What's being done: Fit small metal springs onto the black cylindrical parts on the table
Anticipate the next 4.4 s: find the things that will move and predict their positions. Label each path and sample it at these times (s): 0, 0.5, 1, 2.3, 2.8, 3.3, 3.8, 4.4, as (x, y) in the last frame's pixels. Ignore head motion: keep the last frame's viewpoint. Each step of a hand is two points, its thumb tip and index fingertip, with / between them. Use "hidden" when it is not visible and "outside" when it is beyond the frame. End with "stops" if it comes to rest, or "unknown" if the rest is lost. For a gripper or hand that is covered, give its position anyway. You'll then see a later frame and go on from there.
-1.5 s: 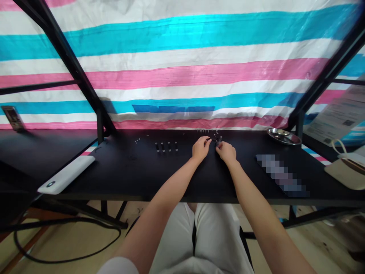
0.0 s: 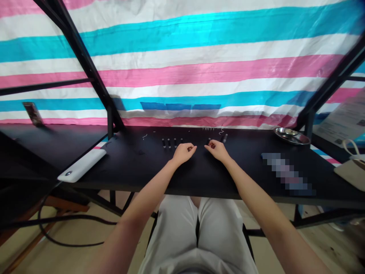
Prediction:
short black cylinder with metal tip: (208, 143) (188, 142) (187, 142) (187, 142) (187, 142) (187, 142) hidden hidden
dark cylindrical part with silver end: (225, 139) (225, 139) (225, 139) (221, 139) (198, 149) (198, 150) (196, 146) (196, 143)
left hand: (196, 147)/(194, 152) (187, 150)/(186, 155) (188, 150)/(187, 156) (190, 150)/(186, 156) (195, 151)/(196, 148) (197, 154)/(199, 148) (193, 148)/(196, 144) (191, 145)/(193, 141)
right hand: (205, 146)/(208, 148) (188, 147)/(189, 148) (189, 149)/(188, 147) (217, 141)/(219, 142) (200, 151)/(203, 151) (199, 153)/(200, 153) (200, 147)/(200, 148) (201, 146)/(202, 148)

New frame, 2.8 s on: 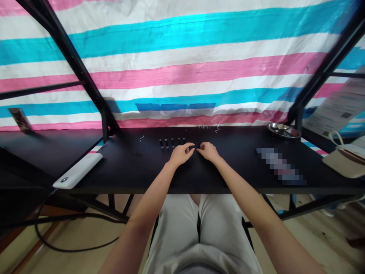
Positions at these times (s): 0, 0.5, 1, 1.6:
left hand: (193, 150)/(194, 147) (195, 152)/(196, 146) (191, 146)/(193, 143) (189, 144)/(190, 140)

